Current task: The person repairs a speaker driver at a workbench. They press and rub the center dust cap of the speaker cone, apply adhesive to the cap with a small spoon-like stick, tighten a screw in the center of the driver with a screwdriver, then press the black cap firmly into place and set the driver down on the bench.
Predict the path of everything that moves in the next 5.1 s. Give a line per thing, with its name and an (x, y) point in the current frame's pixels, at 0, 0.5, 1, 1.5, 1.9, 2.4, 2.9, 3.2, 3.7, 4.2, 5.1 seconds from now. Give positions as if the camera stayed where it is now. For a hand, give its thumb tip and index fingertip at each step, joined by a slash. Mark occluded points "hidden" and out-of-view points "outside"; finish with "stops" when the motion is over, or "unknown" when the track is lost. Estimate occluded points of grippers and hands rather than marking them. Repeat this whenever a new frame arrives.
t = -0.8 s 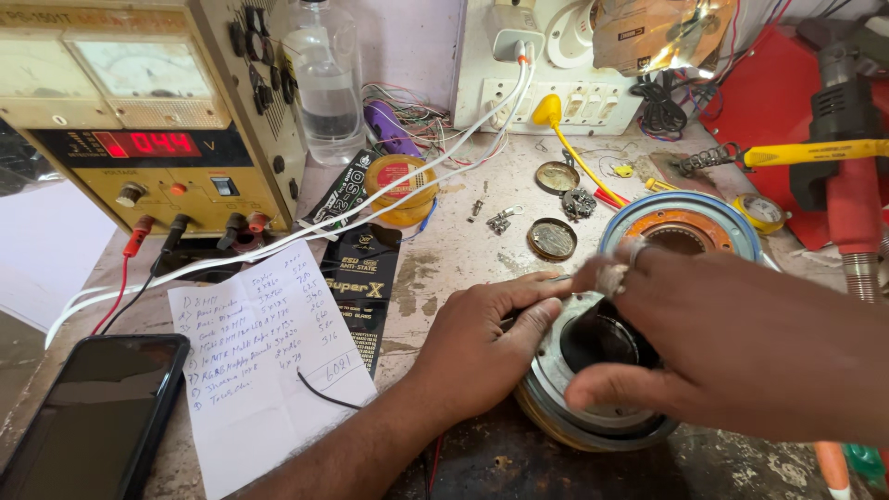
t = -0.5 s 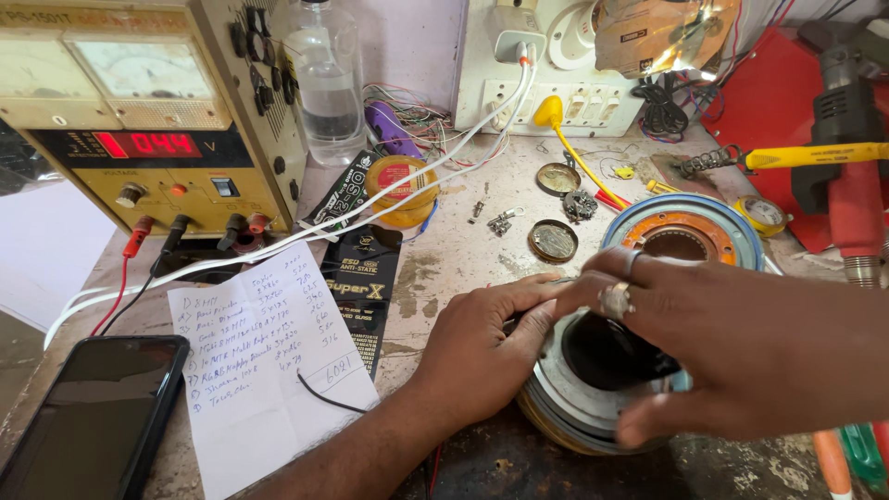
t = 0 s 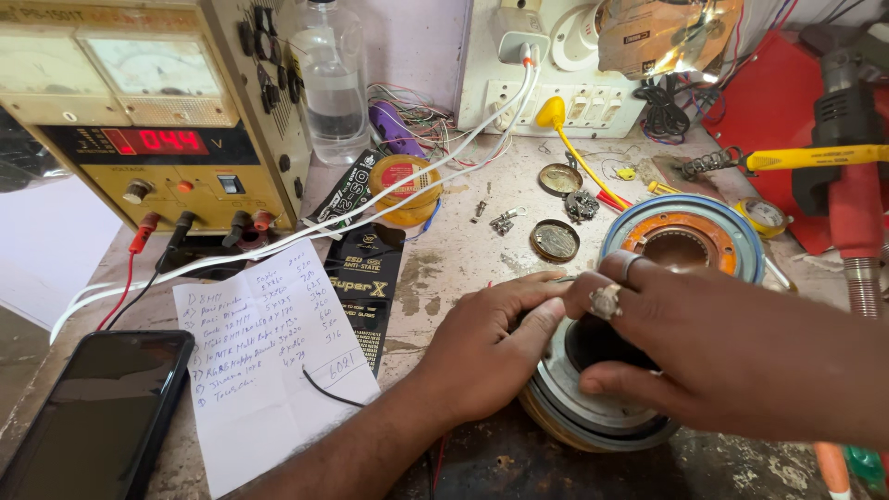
black flexible rubbing pad: (604, 344) (604, 349) (607, 351) (612, 350) (603, 344) (614, 359) (607, 357) (611, 342) (610, 353) (616, 366) (606, 345)
left hand: (553, 317)/(571, 292) (555, 320)/(553, 305) (555, 322)/(565, 268) (570, 408)/(584, 308) (572, 407)/(579, 294) (570, 409)/(580, 289) (571, 408)/(580, 291) (573, 408)/(578, 291) (566, 409)/(581, 295) stops
right hand: (602, 387)/(607, 308) (600, 386)/(576, 320) (618, 397)/(574, 352) (652, 394)/(586, 390) (618, 383)/(587, 325) (636, 399)/(562, 334) (647, 385)/(574, 338) (619, 388)/(591, 327) (642, 396)/(613, 342) (650, 395)/(579, 384) (594, 398)/(571, 285)

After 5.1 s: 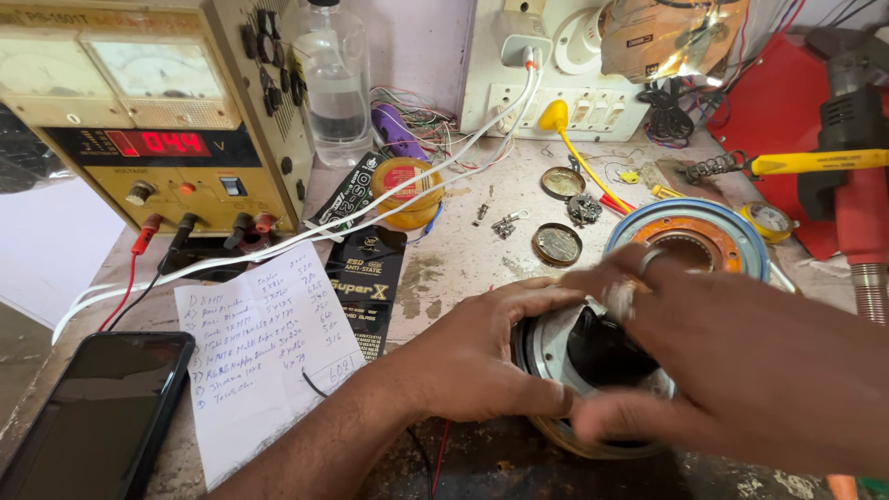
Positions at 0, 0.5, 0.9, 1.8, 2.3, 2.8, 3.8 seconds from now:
black flexible rubbing pad: (608, 350) (615, 361) (607, 354) (615, 350) (612, 355) (614, 345) (772, 419)
right hand: (596, 403)/(573, 289) (620, 426)/(532, 331) (667, 379)/(577, 381) (627, 394)/(606, 312) (643, 399)/(631, 334) (624, 378)/(616, 311) (764, 426)/(717, 351)

